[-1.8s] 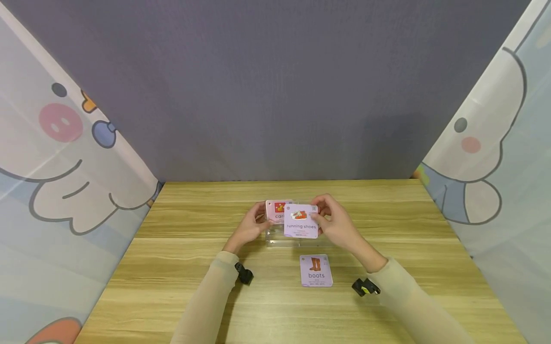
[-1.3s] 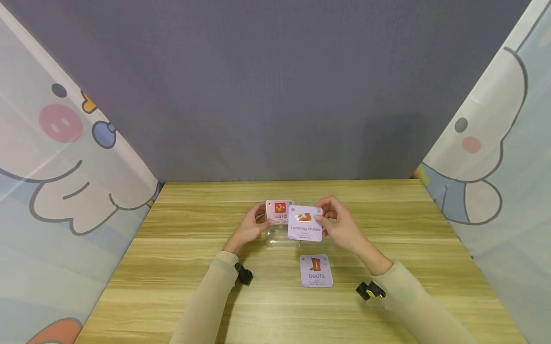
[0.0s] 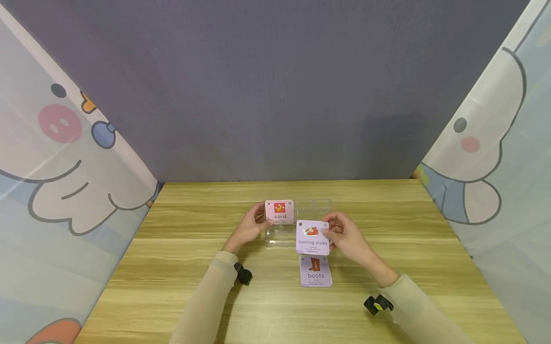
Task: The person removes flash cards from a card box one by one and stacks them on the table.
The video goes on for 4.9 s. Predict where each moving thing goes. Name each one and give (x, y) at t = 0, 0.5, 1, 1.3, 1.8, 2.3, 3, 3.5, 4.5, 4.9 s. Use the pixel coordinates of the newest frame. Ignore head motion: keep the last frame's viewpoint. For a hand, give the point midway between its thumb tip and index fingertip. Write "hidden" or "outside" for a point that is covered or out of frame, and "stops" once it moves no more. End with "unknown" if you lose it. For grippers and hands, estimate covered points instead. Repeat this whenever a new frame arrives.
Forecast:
purple "running shoes" flash card: (313, 237) (313, 243) (314, 248) (314, 250) (315, 254) (315, 259) (315, 265) (314, 268) stops
right hand: (325, 232) (323, 237) (324, 243) (324, 245) (325, 249) (324, 253) (323, 258) (323, 262) stops

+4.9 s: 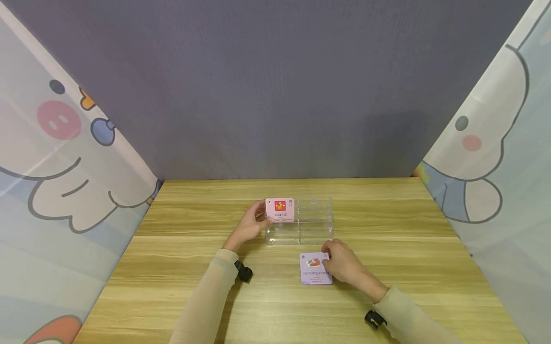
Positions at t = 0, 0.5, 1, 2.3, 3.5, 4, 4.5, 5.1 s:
right hand: (325, 264) (326, 262) (327, 247) (317, 224) (305, 209) (300, 207) (297, 205) (294, 203)

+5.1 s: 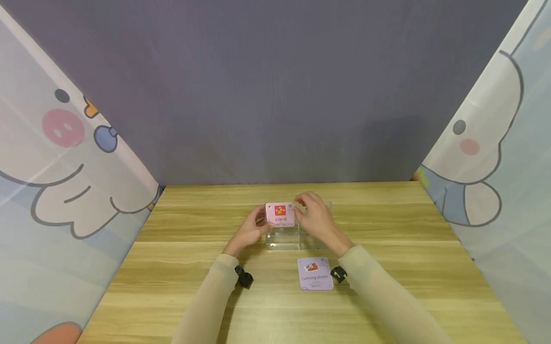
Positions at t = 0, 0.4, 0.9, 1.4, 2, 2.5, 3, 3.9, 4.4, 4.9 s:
pink "card" flash card: (280, 215) (280, 215) (280, 215) (280, 214) (280, 214) (283, 212) (284, 210) (289, 209) (292, 211) (295, 212)
right hand: (293, 208) (291, 206) (289, 207) (288, 208) (288, 208) (289, 206) (291, 203) (295, 200) (300, 202) (304, 204)

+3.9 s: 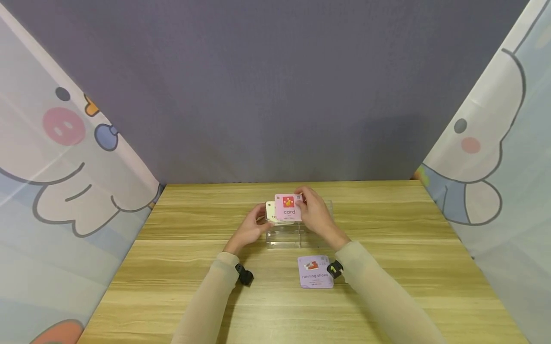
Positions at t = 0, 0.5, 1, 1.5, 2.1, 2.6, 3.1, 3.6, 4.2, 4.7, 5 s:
pink "card" flash card: (289, 207) (292, 210) (296, 211) (299, 212) (302, 213) (304, 215) (306, 218) (307, 221) (311, 224) (316, 229) (318, 232)
right hand: (295, 199) (300, 201) (305, 202) (309, 204) (313, 205) (315, 206) (317, 209) (317, 213) (323, 217) (328, 222) (328, 225)

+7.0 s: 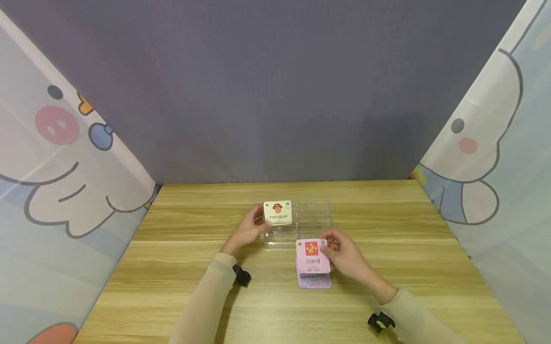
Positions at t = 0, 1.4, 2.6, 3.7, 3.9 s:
pink "card" flash card: (313, 256) (312, 268) stops
right hand: (322, 250) (319, 261) (318, 266) (319, 263) (319, 258)

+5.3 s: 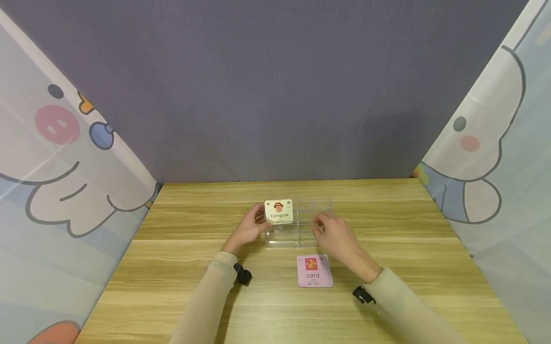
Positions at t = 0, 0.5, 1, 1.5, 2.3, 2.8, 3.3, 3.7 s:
right hand: (314, 230) (310, 223) (307, 216) (302, 209) (295, 203) (292, 201) (286, 201) (285, 203)

